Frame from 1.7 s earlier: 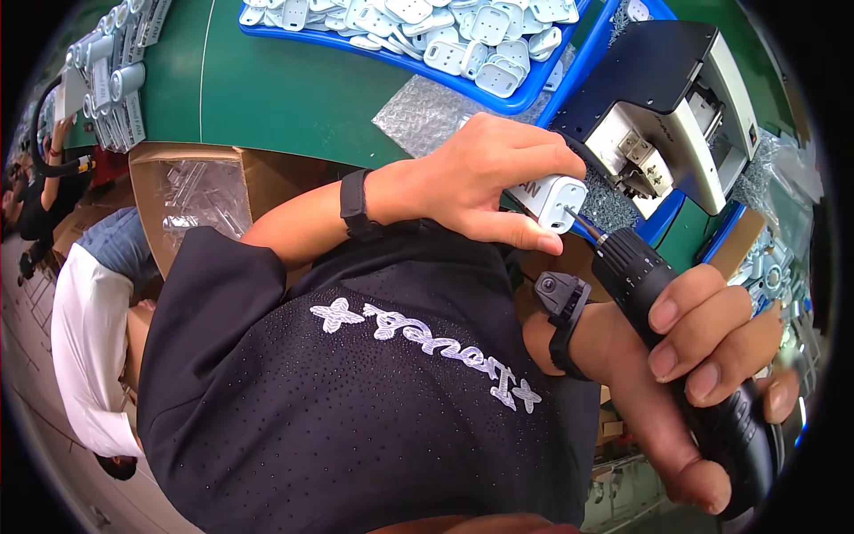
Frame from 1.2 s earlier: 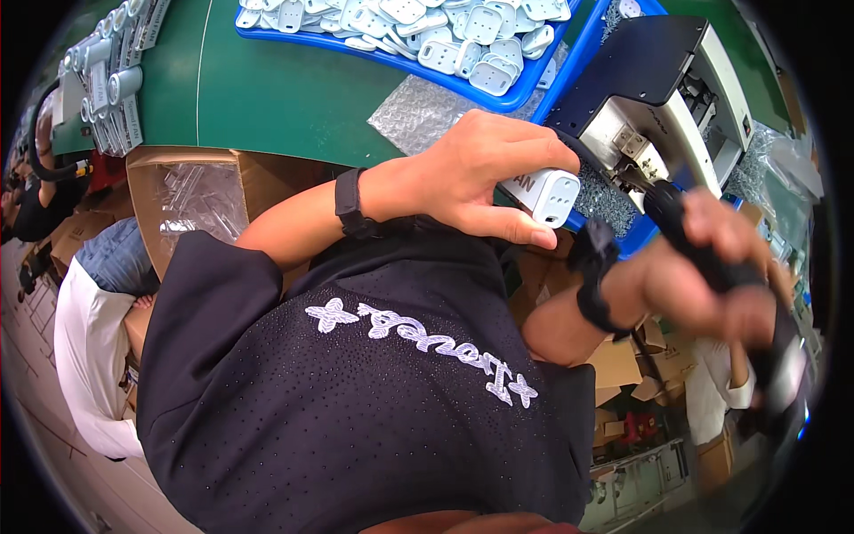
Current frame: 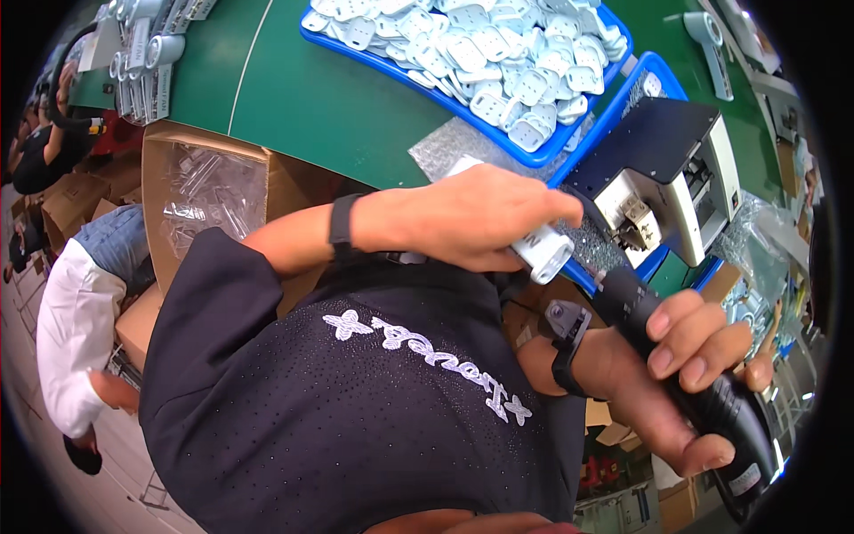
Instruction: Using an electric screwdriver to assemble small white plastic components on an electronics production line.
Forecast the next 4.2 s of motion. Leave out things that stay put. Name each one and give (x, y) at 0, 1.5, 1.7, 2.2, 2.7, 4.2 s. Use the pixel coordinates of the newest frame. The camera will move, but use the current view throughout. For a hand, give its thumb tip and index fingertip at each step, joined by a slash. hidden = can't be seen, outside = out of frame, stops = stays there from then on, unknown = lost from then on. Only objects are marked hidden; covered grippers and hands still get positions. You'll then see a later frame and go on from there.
black electric screwdriver: (681, 367) (542, 130) (567, 158) (581, 249) (695, 307) (670, 398)
pale blue handheld fan body: (527, 240) (701, 72) stops
pale blue handheld fan body: hidden outside (201, 16) (508, 242) (519, 253) (527, 256)
small white plastic end cap: hidden hidden (527, 151) (531, 256) (542, 267) (549, 268)
left hand: (528, 267)/(566, 221) (222, 5)/outside (243, 13)/outside (521, 303)/(552, 232) (533, 308)/(558, 251) (539, 307)/(565, 248)
right hand: (694, 497)/(756, 376) (528, 134)/(576, 101) (537, 149)/(583, 116) (541, 254)/(582, 197) (708, 402)/(743, 302) (673, 504)/(725, 409)

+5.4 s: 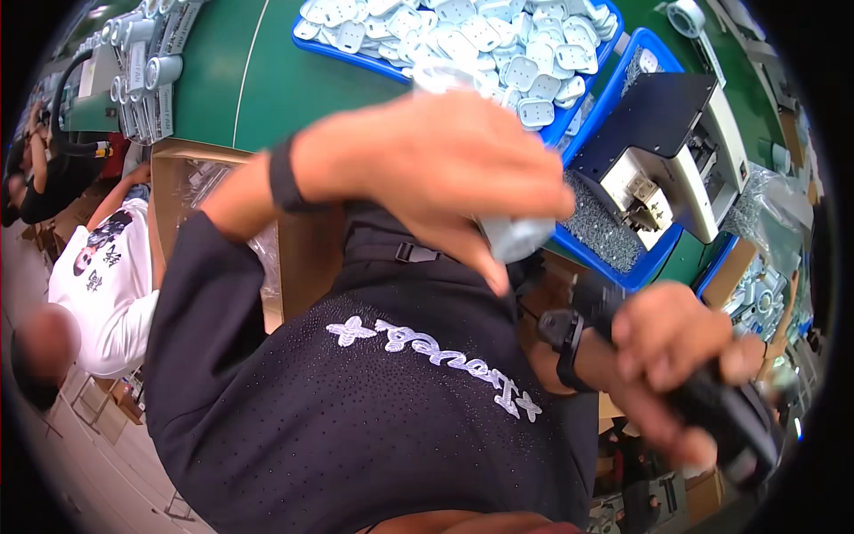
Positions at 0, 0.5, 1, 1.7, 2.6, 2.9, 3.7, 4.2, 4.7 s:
black electric screwdriver: (681, 380) (525, 82) (514, 90) (598, 138) (623, 218) (592, 195) (567, 183) (599, 222) (627, 298)
pale blue handheld fan body: (500, 214) outside outside stops
pale blue handheld fan body: hidden hidden hidden (161, 92) (388, 99) (363, 90) stops
clear plastic sleeve: hidden hidden hidden (154, 110) (339, 66) (283, 76) (243, 68) stops
pale blue handheld fan body: hidden hidden hidden hidden hidden hidden (164, 93) (385, 159) (542, 257)
small white plastic end cap: hidden hidden hidden (564, 107) (568, 212) (536, 195) (522, 186) (532, 239) (565, 298)
left hand: (506, 276)/(565, 197) outside outside (167, 100)/(121, 115) (323, 99)/(365, 33) (281, 79)/(279, 35) (173, 111)/(147, 117) (358, 179)/(404, 90) (537, 331)/(566, 245)
right hand: (677, 482)/(745, 358) (523, 100)/(547, 100) (519, 101)/(531, 96) (557, 111)/(578, 82) (574, 228)/(598, 134) (546, 209)/(565, 122) (527, 196)/(548, 111) (545, 256)/(557, 136) (574, 308)/(594, 207)

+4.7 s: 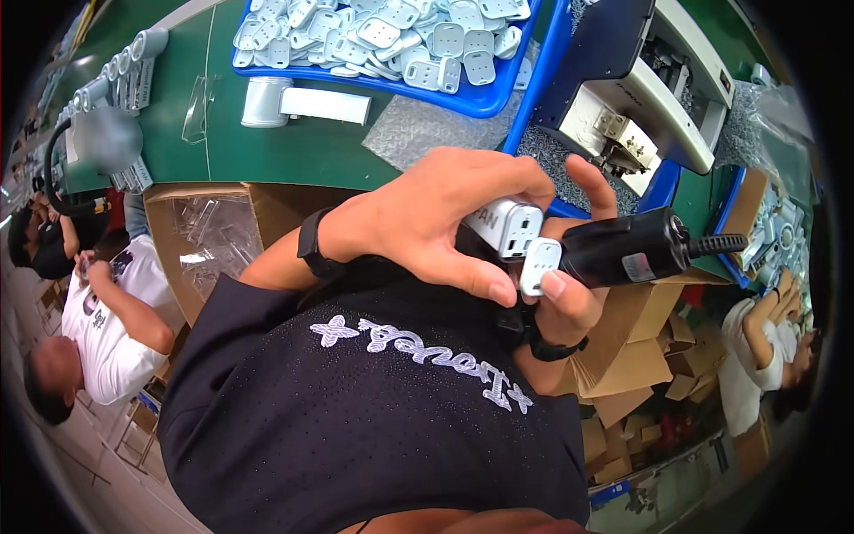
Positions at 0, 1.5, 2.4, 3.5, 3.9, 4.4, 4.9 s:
black electric screwdriver: (614, 254) (655, 323) (682, 318) (573, 99) (497, 77) (482, 70) (509, 62)
pale blue handheld fan body: (499, 224) (531, 206) (525, 197) outside outside hidden hidden
small white plastic end cap: (539, 266) (546, 201) (542, 198) hidden hidden hidden hidden
left hand: (506, 308)/(529, 206) (537, 260)/(549, 171) (529, 260)/(546, 167) unknown
right hand: (547, 276)/(557, 158) (688, 480)/(794, 389) unknown

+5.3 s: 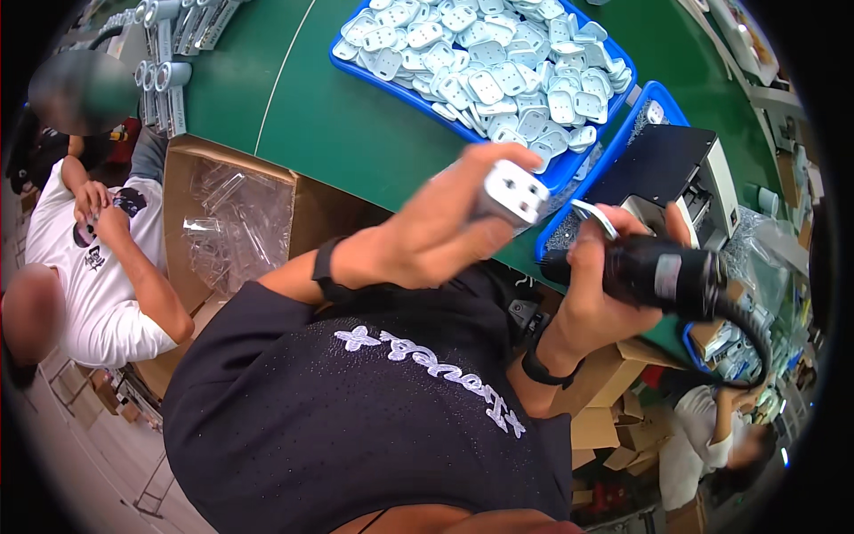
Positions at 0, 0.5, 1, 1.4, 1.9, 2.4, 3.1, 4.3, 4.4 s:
black electric screwdriver: (640, 271) (595, 358) (594, 329) (604, 320) (611, 349) (701, 346) (664, 391) (701, 333) (697, 336)
pale blue handheld fan body: (507, 196) (552, 234) (529, 283) (559, 283) (542, 263) (557, 267) (577, 278) (557, 256) (557, 260)
small white plastic end cap: (594, 219) (566, 244) (542, 285) (566, 290) (548, 275) (563, 277) (583, 285) (567, 263) (565, 269)
left hand: (511, 233)/(525, 164) (565, 298)/(567, 220) (540, 304)/(548, 276) (567, 277)/(561, 273) (554, 256)/(550, 266) (568, 266)/(564, 261) (588, 276)/(576, 265) (572, 252)/(572, 256) (568, 254)/(570, 258)
right hand: (584, 225)/(671, 205) (559, 293)/(638, 294) (543, 303)/(593, 263) (578, 294)/(632, 268) (570, 311)/(618, 300) (713, 338)/(734, 320) (687, 448)/(734, 402) (703, 293)/(715, 293) (694, 305)/(707, 301)

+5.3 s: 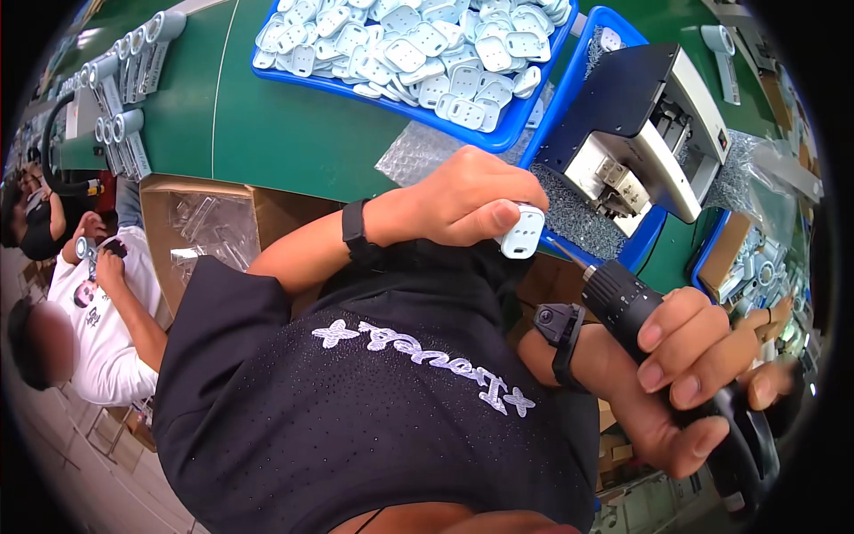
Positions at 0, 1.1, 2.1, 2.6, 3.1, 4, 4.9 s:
black electric screwdriver: (674, 367) (678, 356) (563, 275) (583, 96) (540, 35) (520, 106) (545, 177)
pale blue handheld fan body: (514, 222) (522, 212) outside outside outside stops
pale blue handheld fan body: hidden hidden hidden hidden hidden (159, 106) (457, 175)
small white plastic end cap: hidden hidden hidden hidden hidden (468, 127) (472, 223)
left hand: (513, 214)/(528, 213) (525, 215)/(536, 205) outside outside (157, 103)/(135, 107) (180, 136)/(138, 137) (405, 163)/(384, 117)
right hand: (698, 455)/(763, 385) (689, 360)/(745, 327) (514, 241)/(579, 230) (518, 95)/(580, 71) (532, 62)/(554, 27) (450, 117)/(503, 41) (456, 221)/(500, 115)

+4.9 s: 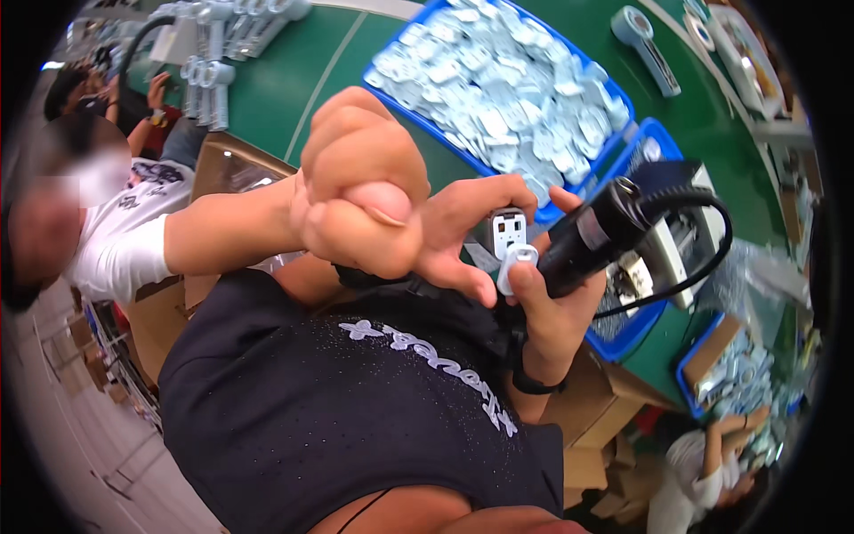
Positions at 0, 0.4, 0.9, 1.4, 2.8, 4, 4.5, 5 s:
black electric screwdriver: (580, 247) (605, 311) (687, 351) (645, 382) (637, 388) (526, 121) (545, 123) (546, 143)
pale blue handheld fan body: (502, 235) (513, 290) (532, 277) (541, 279) (545, 283) outside outside outside
small white plastic end cap: (518, 268) (525, 298) (544, 284) (554, 285) (560, 288) hidden hidden hidden
left hand: (462, 212)/(457, 167) (519, 315)/(532, 266) (530, 308)/(541, 264) (525, 302)/(526, 264) (549, 329)/(569, 271) outside outside (234, 106)/(201, 114)
right hand: (512, 261)/(558, 193) (557, 314)/(592, 271) (703, 381)/(715, 324) (660, 488)/(713, 387) (635, 498)/(688, 405) (516, 147)/(543, 135) (528, 144)/(555, 131) (522, 153)/(554, 130)

